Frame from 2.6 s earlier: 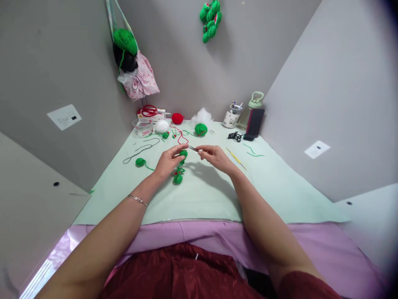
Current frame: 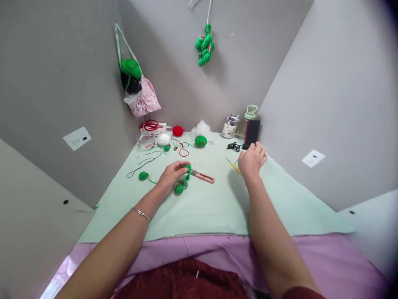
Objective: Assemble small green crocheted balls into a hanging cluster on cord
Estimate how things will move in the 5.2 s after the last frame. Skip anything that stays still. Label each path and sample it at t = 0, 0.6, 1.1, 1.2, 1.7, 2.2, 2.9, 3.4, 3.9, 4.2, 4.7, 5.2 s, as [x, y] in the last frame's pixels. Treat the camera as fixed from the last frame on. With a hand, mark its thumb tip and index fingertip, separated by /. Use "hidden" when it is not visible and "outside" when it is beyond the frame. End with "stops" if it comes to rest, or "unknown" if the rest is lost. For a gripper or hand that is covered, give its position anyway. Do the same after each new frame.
green crocheted ball with red bell: [167, 148] [167, 148] [168, 149] [168, 149] [169, 150] [169, 163] stops
small red bell on green yarn: [175, 148] [175, 148] [175, 148] hidden hidden hidden hidden [170, 144] [193, 164] [193, 168] [196, 168] [195, 165]
left hand: [190, 169]/[190, 165] [156, 152]/[154, 149] [178, 143]/[180, 141] [179, 147]/[181, 142] [170, 151]/[172, 152] [175, 154]/[175, 155] [167, 151]/[168, 150] [172, 141]/[169, 143] [195, 162]/[190, 163] [196, 165]/[194, 167] [197, 167]/[195, 172] [195, 162]/[196, 171]
right hand: [246, 152]/[250, 144] [200, 168]/[197, 167] [203, 167]/[198, 164] [203, 166]/[198, 163] [202, 166]/[196, 164] [201, 166]/[196, 164] [203, 162]/[199, 160] [205, 158]/[204, 155] [202, 157]/[205, 159] [202, 158]/[204, 160] [198, 162]/[197, 162] [196, 162]/[199, 166]

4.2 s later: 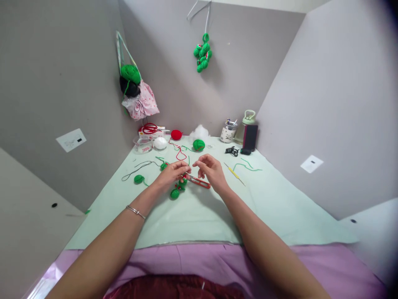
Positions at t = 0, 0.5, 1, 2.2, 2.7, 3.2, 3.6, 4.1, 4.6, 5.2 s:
small red bell on green yarn: [188, 172] [191, 172] [190, 168] [190, 165] stops
left hand: [191, 168]/[189, 171] [192, 171]/[191, 176] [190, 165]/[192, 174] [189, 167]/[193, 161] [189, 168]/[194, 161] [189, 168]/[194, 160] [189, 169]/[194, 161] [188, 169]/[194, 161] stops
right hand: [197, 161]/[200, 164] [192, 166]/[193, 165] [192, 166]/[194, 169] [191, 166]/[191, 169] [192, 165]/[190, 168] [190, 167]/[189, 169] [190, 167]/[189, 169] [190, 167]/[190, 170] stops

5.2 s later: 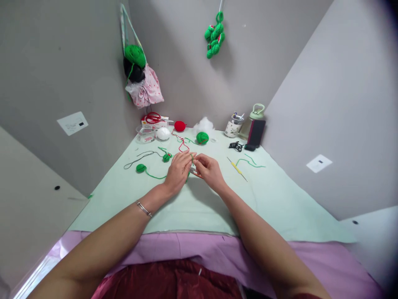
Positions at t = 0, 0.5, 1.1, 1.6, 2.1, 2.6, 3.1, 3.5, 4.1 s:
left hand: [191, 161]/[198, 156] [194, 162]/[197, 161] [189, 161]/[194, 161] [189, 162]/[194, 160] [189, 162]/[196, 157] [188, 164]/[196, 158] [187, 165]/[196, 158] [187, 165]/[196, 159] [188, 162]/[192, 162]

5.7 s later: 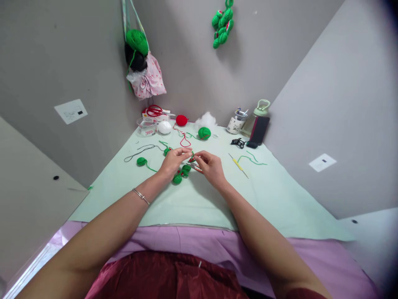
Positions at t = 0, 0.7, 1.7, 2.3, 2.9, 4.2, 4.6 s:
left hand: [193, 154]/[192, 156] [191, 155]/[191, 149] [191, 158]/[192, 159] [194, 153]/[198, 160] [193, 152]/[198, 150] [194, 155]/[202, 150] [194, 156]/[201, 153]

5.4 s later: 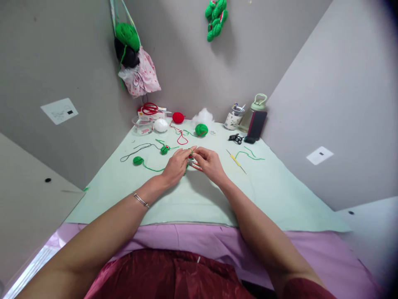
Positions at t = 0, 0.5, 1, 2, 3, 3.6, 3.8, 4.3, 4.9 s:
left hand: [189, 157]/[199, 154] [188, 156]/[199, 151] [188, 157]/[196, 155] [186, 158]/[194, 158] [190, 150]/[188, 152] stops

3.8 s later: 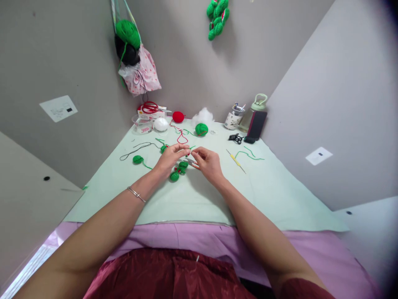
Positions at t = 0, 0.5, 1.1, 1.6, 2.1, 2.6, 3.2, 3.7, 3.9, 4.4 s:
left hand: [191, 151]/[189, 150] [190, 150]/[188, 153] [191, 150]/[189, 152] [186, 143]/[187, 147] [194, 151]/[193, 146] [192, 153]/[190, 150] [188, 154]/[189, 149] [194, 152]/[195, 154] [195, 154]/[195, 161] [196, 156]/[198, 159]
right hand: [192, 153]/[192, 158] [194, 152]/[193, 156] [193, 152]/[192, 156] [194, 151]/[193, 154] [196, 148]/[196, 151] [199, 146]/[200, 149] [200, 146]/[200, 148] [195, 150]/[195, 153] [197, 147]/[198, 150] [204, 143]/[204, 146]

